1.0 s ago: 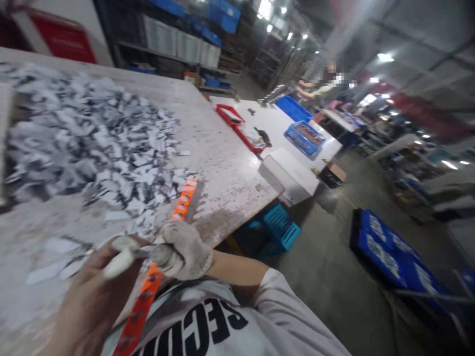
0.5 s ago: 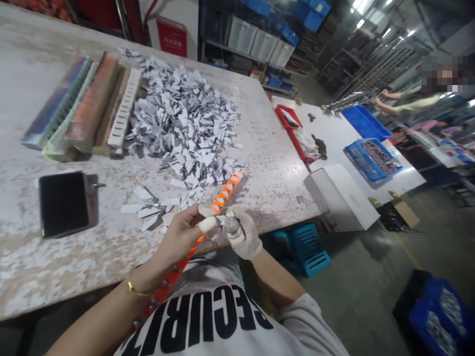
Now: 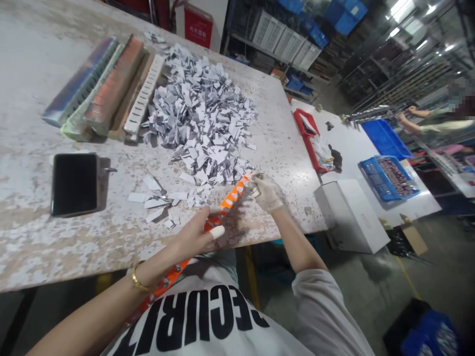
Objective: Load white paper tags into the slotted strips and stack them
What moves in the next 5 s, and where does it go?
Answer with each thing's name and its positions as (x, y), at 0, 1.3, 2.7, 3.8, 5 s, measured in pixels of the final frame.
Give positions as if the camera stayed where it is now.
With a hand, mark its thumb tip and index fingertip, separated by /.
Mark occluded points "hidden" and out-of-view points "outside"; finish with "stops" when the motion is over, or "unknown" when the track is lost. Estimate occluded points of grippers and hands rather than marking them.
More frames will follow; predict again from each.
orange slotted strip: (194, 245) (186, 254) hidden (184, 252) (184, 252)
small bunch of white paper tags: hidden hidden (200, 194) (218, 208) (224, 210)
left hand: (223, 227)/(221, 218) (203, 226)/(202, 218) (200, 197)/(199, 196) (212, 217)/(198, 229) (216, 211)/(209, 216)

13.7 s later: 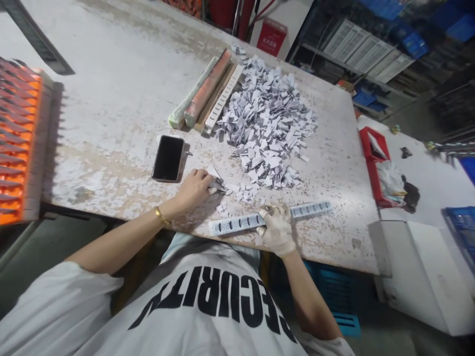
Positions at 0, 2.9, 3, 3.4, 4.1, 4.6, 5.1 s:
light blue slotted strip: (271, 218) (280, 209) (279, 211) (279, 211) (279, 211) (279, 211) (270, 214)
small bunch of white paper tags: (217, 185) (263, 206) (265, 217) (264, 221) (258, 225) (254, 228) hidden
left hand: (207, 187)/(213, 183) (262, 208)/(249, 212) (260, 215)/(248, 221) (258, 214)/(247, 220) (255, 215)/(249, 216) (255, 223)/(247, 222) (205, 232)/(212, 225)
right hand: (261, 225)/(257, 212) (275, 208)/(270, 212) (269, 213)/(265, 221) (263, 222)/(263, 218) (257, 224)/(254, 228) (253, 228)/(253, 224) (251, 226)/(250, 230)

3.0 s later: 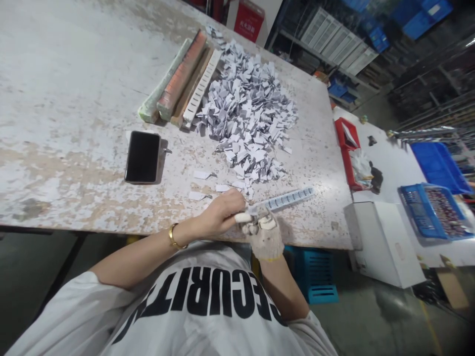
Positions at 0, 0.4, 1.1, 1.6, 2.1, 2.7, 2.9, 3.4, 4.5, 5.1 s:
light blue slotted strip: (267, 206) (267, 206) (267, 206) (267, 206) (258, 210) (262, 207) (261, 207) (262, 209) (267, 204) (267, 204)
small bunch of white paper tags: (253, 214) (252, 218) (247, 223) (243, 226) hidden hidden hidden hidden hidden hidden
left hand: (248, 213)/(237, 220) (246, 213)/(235, 219) (243, 214)/(238, 215) (244, 222)/(236, 221) (192, 235)/(199, 227) (217, 234)/(215, 227) (219, 235)/(216, 227) (198, 212)/(201, 204) (240, 212)/(222, 218) (226, 192)/(219, 203)
right hand: (257, 210)/(253, 217) (252, 219)/(251, 215) (246, 222)/(243, 226) (242, 227)/(242, 223) (240, 224)/(240, 227) (231, 225)/(230, 226) (229, 223)/(227, 223) (241, 224)/(241, 222) unknown

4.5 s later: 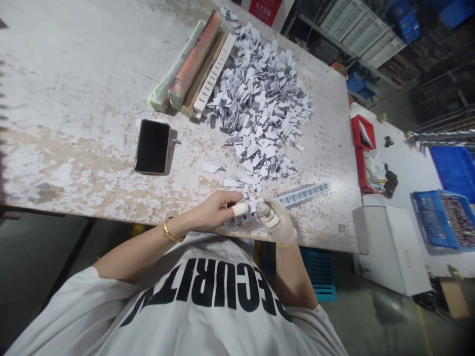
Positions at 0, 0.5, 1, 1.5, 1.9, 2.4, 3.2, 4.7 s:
left hand: (251, 209)/(231, 214) (236, 188)/(229, 198) (254, 202)/(240, 208) (254, 204)/(245, 209) (254, 204)/(247, 200) (252, 207)/(249, 202) (234, 226)/(225, 223) (230, 224)/(226, 217)

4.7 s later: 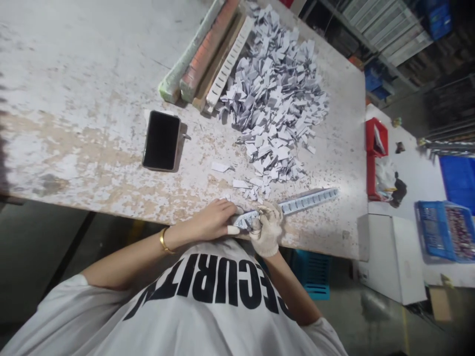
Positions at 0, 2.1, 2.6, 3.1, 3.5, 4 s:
light blue slotted strip: (284, 208) (297, 213) (301, 214) stops
left hand: (239, 227)/(235, 219) (261, 197)/(256, 202) (281, 223)/(265, 225) (285, 220)/(273, 220) (283, 219)/(272, 219) (282, 233)/(269, 227)
right hand: (257, 220)/(254, 217) (313, 202)/(297, 208) unknown

